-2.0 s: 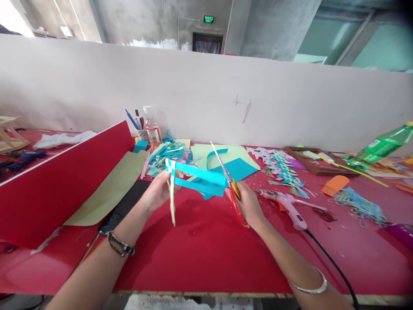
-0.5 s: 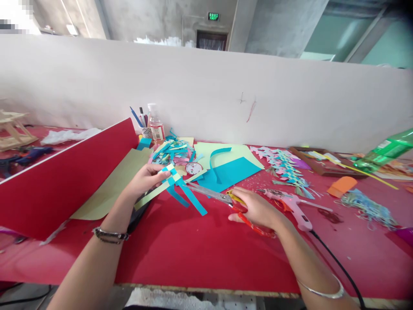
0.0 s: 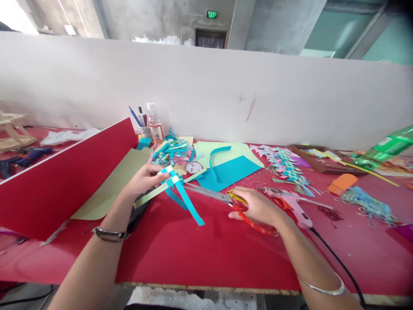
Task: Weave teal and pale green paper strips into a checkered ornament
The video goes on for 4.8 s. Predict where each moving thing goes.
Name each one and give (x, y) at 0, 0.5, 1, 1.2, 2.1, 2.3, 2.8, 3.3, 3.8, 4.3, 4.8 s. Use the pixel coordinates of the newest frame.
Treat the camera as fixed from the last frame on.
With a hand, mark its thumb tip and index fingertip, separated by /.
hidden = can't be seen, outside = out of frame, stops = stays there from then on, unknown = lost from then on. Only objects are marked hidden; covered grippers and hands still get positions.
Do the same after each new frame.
scissors with red and yellow handles: (231, 201) (230, 201) (230, 203) (230, 203) (231, 199) (230, 195) (230, 193) (229, 194) (229, 193) (224, 196) (223, 196)
teal and pale green woven paper piece: (172, 177) (173, 176) (173, 177) (174, 178) (180, 169) (185, 159) (186, 152) (183, 155) (177, 153) (180, 153) (184, 156)
left hand: (171, 177)/(160, 185) (172, 178)/(160, 186) (173, 178)/(161, 186) (174, 179)/(161, 187) (174, 172)/(175, 160) (164, 160)/(163, 157) (171, 160)/(184, 163) (174, 164)/(177, 165) (170, 162)/(173, 163) (172, 161)/(176, 161) (177, 164)/(178, 166)
right hand: (229, 215)/(229, 200) (229, 215)/(233, 205) (228, 218)/(235, 210) (228, 218)/(236, 212) (229, 208)/(239, 208) (229, 204)/(238, 205) (227, 201)/(237, 203) (226, 203)/(237, 205) (226, 202)/(235, 203) (220, 207)/(223, 198) (222, 206)/(221, 197)

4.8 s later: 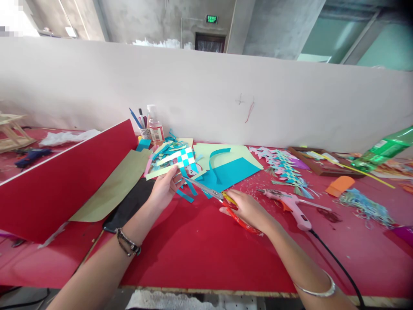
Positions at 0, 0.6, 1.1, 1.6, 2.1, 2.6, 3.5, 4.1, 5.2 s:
scissors with red and yellow handles: (223, 198) (224, 198) (224, 198) (225, 198) (227, 196) (244, 185) (244, 185) (235, 188) (227, 195)
teal and pale green woven paper piece: (185, 158) (185, 158) (186, 159) (187, 159) (180, 156) (221, 186) (225, 185) (198, 170) (177, 156)
left hand: (177, 166)/(178, 167) (177, 166)/(179, 167) (179, 167)/(180, 169) (180, 168)/(182, 169) (173, 165)/(177, 167) (200, 192)/(206, 187) (202, 189)/(209, 175) (196, 180)/(193, 190) (174, 166)/(178, 171)
right hand: (222, 208)/(221, 199) (221, 208)/(222, 201) (222, 208)/(222, 201) (224, 208)/(224, 200) (225, 203)/(231, 203) (227, 196)/(233, 196) (224, 193)/(234, 193) (223, 199)/(229, 199) (224, 204)/(231, 204)

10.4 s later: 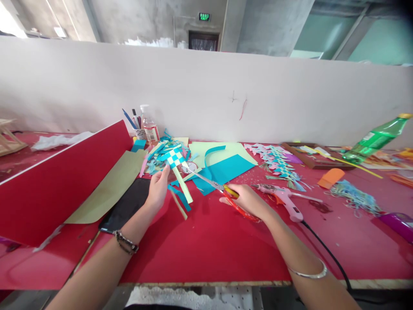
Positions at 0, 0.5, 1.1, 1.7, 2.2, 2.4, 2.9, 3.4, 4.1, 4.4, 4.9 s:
scissors with red and yellow handles: (224, 189) (223, 190) (220, 193) (219, 194) (220, 195) (220, 195) (220, 195) (218, 199) (228, 215) stops
teal and pale green woven paper piece: (175, 158) (174, 156) (174, 155) (180, 160) (183, 163) (182, 163) (183, 164) (178, 158) (210, 188) stops
left hand: (171, 165)/(178, 168) (170, 165)/(179, 166) (170, 165)/(180, 166) (174, 166)/(186, 169) (172, 167)/(186, 167) (172, 167)/(186, 166) (174, 167)/(187, 168) (168, 167)/(173, 178) (198, 185)/(197, 199) (199, 187)/(195, 197) (182, 200)/(190, 189)
right hand: (223, 199)/(229, 199) (220, 203)/(224, 197) (217, 204)/(220, 196) (217, 204)/(219, 198) (218, 205)/(225, 203) (219, 205)/(225, 203) (219, 206)/(228, 205) (219, 206)/(224, 200) (216, 192)/(220, 202) stops

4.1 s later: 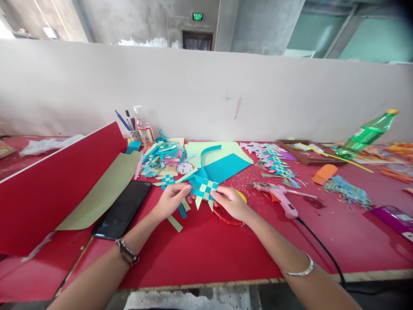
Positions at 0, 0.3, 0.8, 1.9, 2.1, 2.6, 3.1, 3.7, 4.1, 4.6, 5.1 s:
teal and pale green woven paper piece: (205, 189) (206, 189) (206, 190) (205, 201) (203, 206) (203, 210) (202, 210) (201, 209) (200, 209) (202, 200) (205, 191)
teal and pale green paper strip offcuts: (180, 213) (180, 213) (180, 213) (170, 198) (164, 183) (183, 175) (177, 163) (157, 133) (168, 146) hidden hidden
left hand: (193, 186)/(192, 201) (193, 188)/(191, 198) (177, 201)/(186, 191) (168, 199)/(166, 197) (170, 186)/(169, 184) (180, 181)/(176, 177) (174, 172)/(175, 171) (160, 137)/(154, 134) (166, 154)/(167, 143) (169, 191)/(167, 181) (170, 194)/(167, 180)
right hand: (211, 192)/(216, 203) (211, 191)/(219, 201) (212, 192)/(217, 201) (210, 198)/(216, 207) (208, 203)/(219, 211) (208, 207)/(219, 211) (207, 207)/(218, 211) (206, 207)/(214, 212) (206, 205)/(214, 211) (207, 197)/(209, 200) (211, 187)/(204, 188)

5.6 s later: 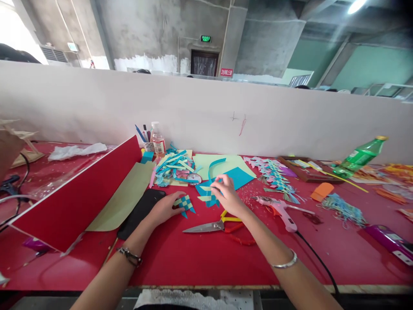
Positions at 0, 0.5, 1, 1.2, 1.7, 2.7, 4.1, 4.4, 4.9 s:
teal and pale green woven paper piece: (209, 195) (188, 204) (188, 198) (189, 198) (189, 198) (184, 189) (188, 188) (181, 197) (176, 197)
teal and pale green woven paper piece: (185, 203) (185, 208) (186, 201) (189, 201) (188, 200) (184, 190) (187, 190) (180, 199) (176, 199)
left hand: (184, 208)/(186, 195) (176, 204)/(184, 188) (181, 194)/(182, 188) (184, 201)/(183, 203) (184, 201)/(183, 208) (181, 195)/(180, 204) (181, 198)/(178, 204) (176, 212)/(178, 206) (184, 224)/(182, 207)
right hand: (212, 188)/(209, 190) (184, 200)/(186, 199) (188, 192)/(190, 190) (188, 191)/(191, 186) (189, 193)/(190, 195) (187, 194)/(187, 199) (189, 190)/(188, 198) (185, 198)/(189, 207) (185, 200)/(188, 204)

